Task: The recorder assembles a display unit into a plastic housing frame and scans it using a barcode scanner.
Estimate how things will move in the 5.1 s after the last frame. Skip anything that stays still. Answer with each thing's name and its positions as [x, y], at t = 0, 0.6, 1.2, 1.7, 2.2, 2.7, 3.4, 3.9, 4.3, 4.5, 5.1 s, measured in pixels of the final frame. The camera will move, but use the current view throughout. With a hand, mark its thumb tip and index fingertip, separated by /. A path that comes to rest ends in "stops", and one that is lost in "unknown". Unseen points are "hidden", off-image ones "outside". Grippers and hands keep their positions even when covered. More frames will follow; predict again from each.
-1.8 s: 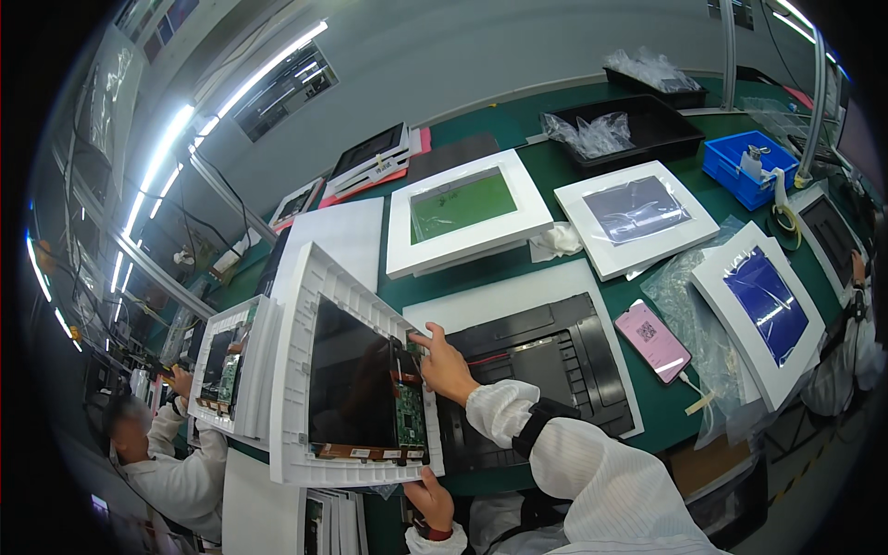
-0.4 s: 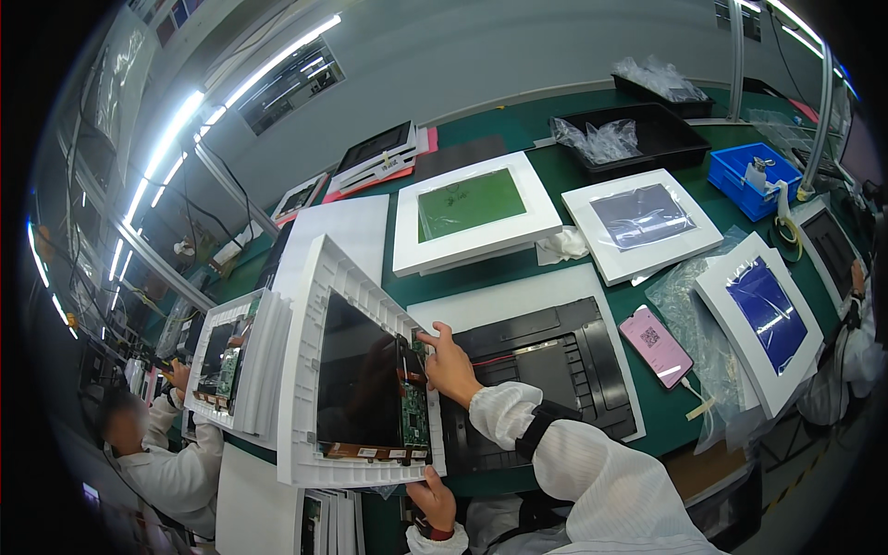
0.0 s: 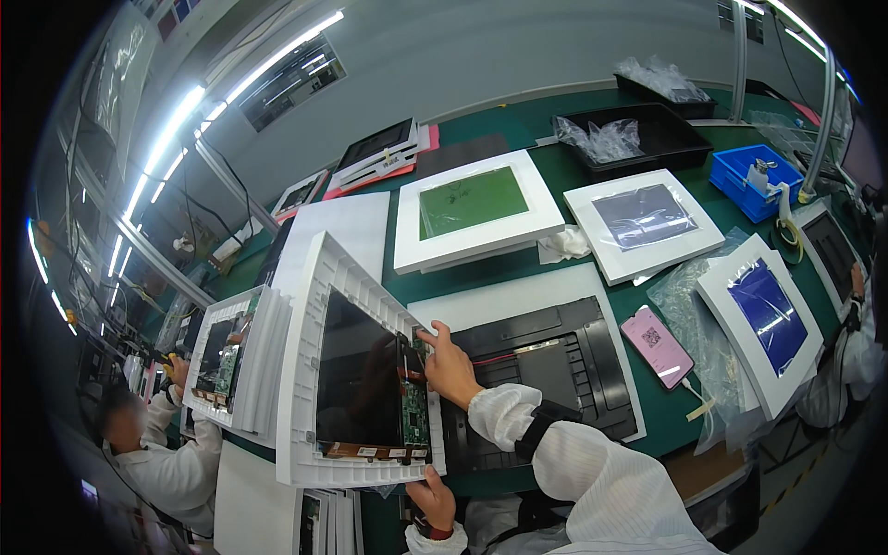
white display frame with grey-blue screen and circuit board: [361, 373] [360, 374] [363, 374] [363, 374] [364, 373] [374, 365] [525, 374] [529, 380] stops
left hand: [428, 467]/[409, 456] [430, 468]/[413, 459] [430, 467]/[415, 458] [432, 466]/[418, 458] [432, 465]/[419, 457] [438, 460]/[434, 454] [493, 465]/[474, 442] [495, 471]/[476, 452] [490, 470]/[458, 442] [489, 472]/[457, 442] [485, 473]/[450, 445]
right hand: [436, 356]/[437, 324] [436, 359]/[436, 323] [436, 359]/[436, 323] [435, 358]/[434, 323] [438, 359]/[436, 321] [506, 302]/[501, 274] [640, 377]/[621, 369] [627, 397]/[633, 379] [630, 404]/[633, 384] [629, 409]/[633, 386] [627, 427]/[631, 387]

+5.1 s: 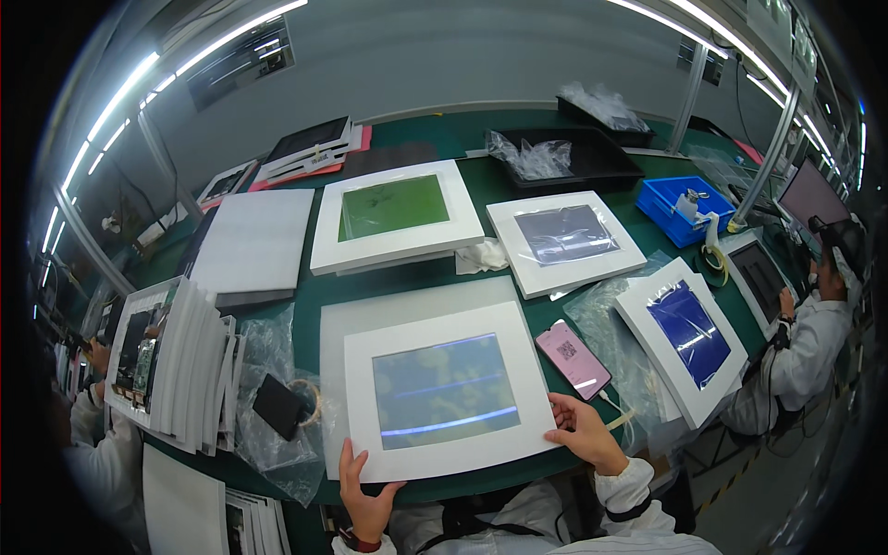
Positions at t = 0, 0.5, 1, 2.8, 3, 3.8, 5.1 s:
left hand: [404, 482]/[366, 454] [390, 477]/[357, 444] [362, 445]/[348, 432] [350, 445]/[351, 440] stops
right hand: [545, 436]/[547, 398] [547, 443]/[550, 394] [568, 417]/[580, 425] [564, 422]/[575, 443] [564, 422]/[574, 444] [563, 422]/[573, 442] [599, 371]/[613, 350]

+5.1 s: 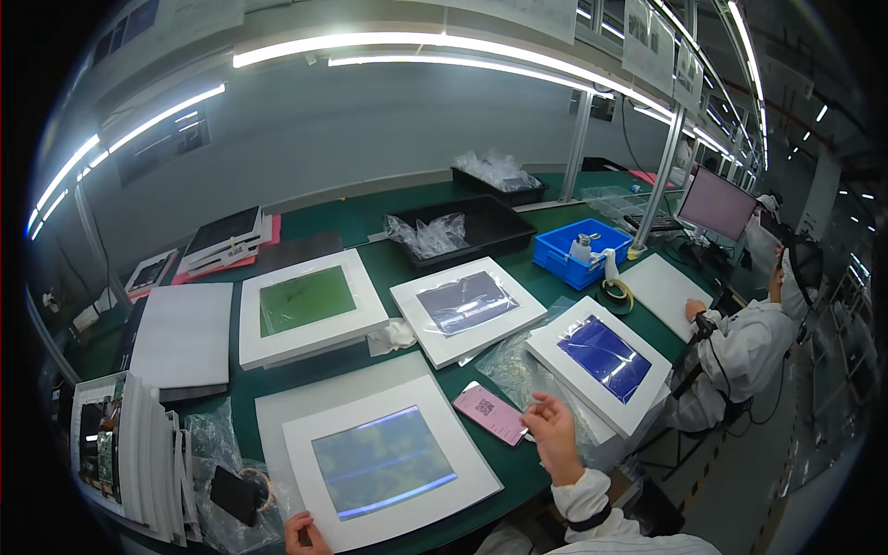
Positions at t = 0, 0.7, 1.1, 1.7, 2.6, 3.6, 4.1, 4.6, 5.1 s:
left hand: [310, 525]/[309, 520] [310, 521]/[311, 519] [315, 522]/[319, 521] [318, 521]/[321, 518] [319, 520]/[322, 517] [319, 519]/[322, 517] [320, 521]/[322, 518] [326, 521]/[326, 515] [341, 522]/[333, 510]
right hand: [525, 417]/[534, 396] [503, 466]/[511, 455] [504, 466]/[512, 459] [511, 460]/[520, 452] [517, 458]/[523, 454] [516, 458]/[523, 451] [520, 426]/[526, 413] [406, 298]/[402, 308] [396, 291]/[385, 302]

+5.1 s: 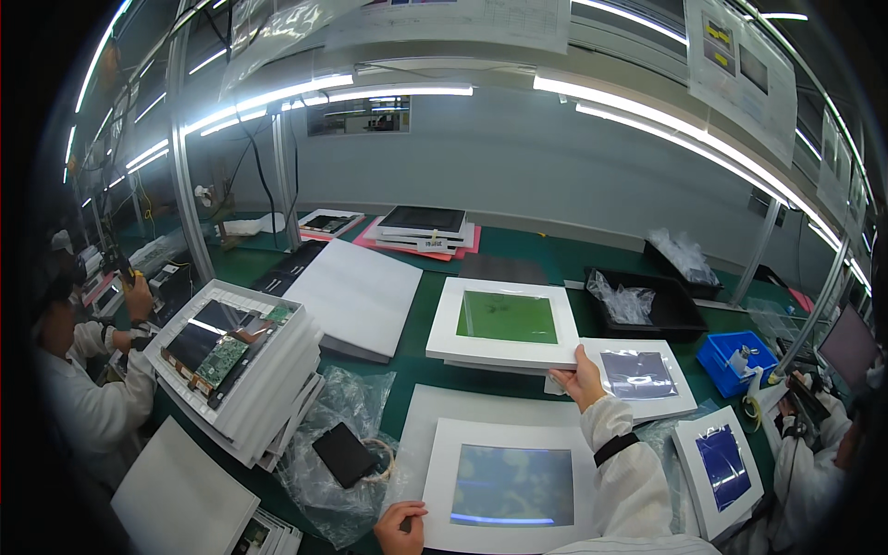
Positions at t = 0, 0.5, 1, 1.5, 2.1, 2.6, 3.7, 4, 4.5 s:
white display frame with green film-covered screen: [506, 318] [524, 358] [535, 529] [579, 543] [574, 552] outside [647, 542] [640, 543] [648, 539]
left hand: [423, 520]/[424, 507] [418, 511]/[410, 499] outside/[447, 539] outside outside outside/[508, 544] [549, 554]/[543, 535] outside/[536, 539] [553, 552]/[546, 534]
right hand: [583, 343]/[566, 348] [624, 389]/[601, 390] [660, 518]/[633, 520] outside [677, 554]/outside outside outside/[714, 542] outside/[707, 546] outside/[710, 542]

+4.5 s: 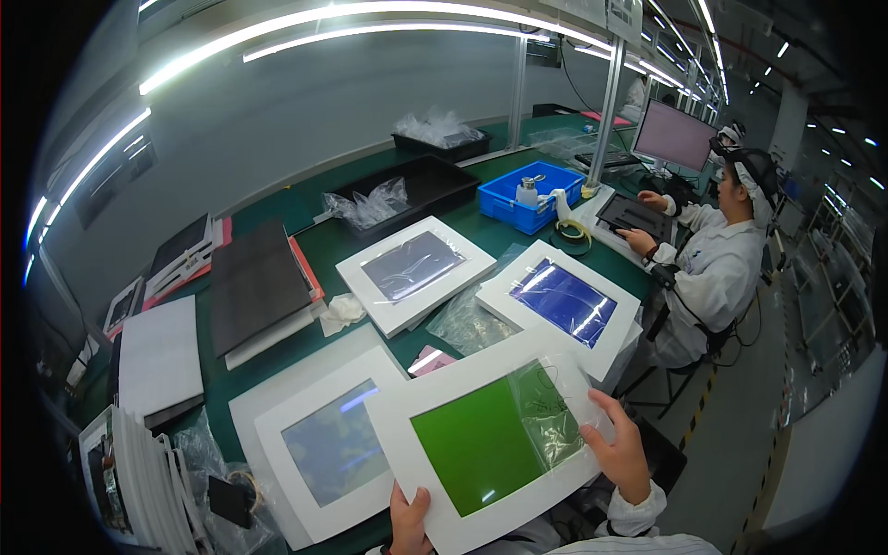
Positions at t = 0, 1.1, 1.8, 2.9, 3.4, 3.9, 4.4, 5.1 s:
white display frame with green film-covered screen: [495, 436] [525, 414] [525, 413] [562, 397] [671, 312] [668, 324] [668, 331] [654, 331]
left hand: [427, 484]/[417, 467] [453, 450]/[447, 429] [467, 449]/[429, 423] [486, 449]/[447, 409] [486, 505]/[478, 473] [481, 508]/[478, 479] [479, 507]/[480, 484] [475, 502]/[482, 492]
right hand: [587, 430]/[598, 391] [620, 392]/[620, 379] [630, 406]/[615, 394] [663, 398]/[642, 392] [721, 369]/[706, 363] [714, 377]/[703, 370] [711, 385]/[701, 377] [706, 388]/[695, 379]

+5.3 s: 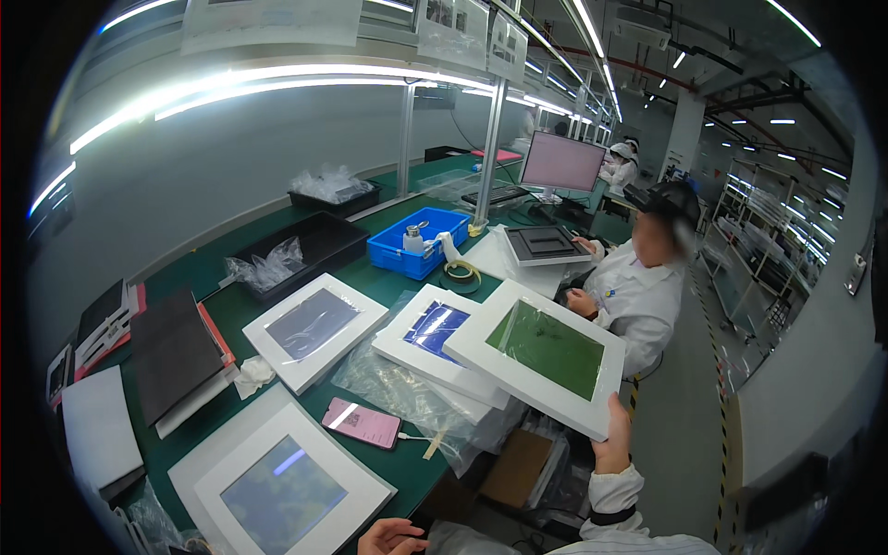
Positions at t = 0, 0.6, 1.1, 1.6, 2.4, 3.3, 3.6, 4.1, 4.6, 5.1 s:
white display frame with green film-covered screen: [545, 350] [441, 429] [394, 484] [390, 495] [395, 497] [399, 500] [402, 502] [443, 495] [458, 493] [442, 506]
left hand: [414, 539]/[412, 522] [318, 514]/[336, 495] [312, 536]/[315, 521] [307, 550]/[306, 530] [309, 544]/[312, 537] [321, 548]/[317, 535] [318, 546]/[318, 530] [365, 543]/[357, 524] [381, 540]/[375, 523] [370, 547]/[361, 531]
right hand: [616, 392]/[601, 386] [555, 428]/[533, 422] [498, 456]/[480, 447] [496, 440]/[467, 440] [480, 450]/[463, 437] [485, 452]/[468, 437] [485, 444]/[468, 435] [525, 432]/[499, 430] [541, 430]/[519, 427] [521, 451]/[497, 440]

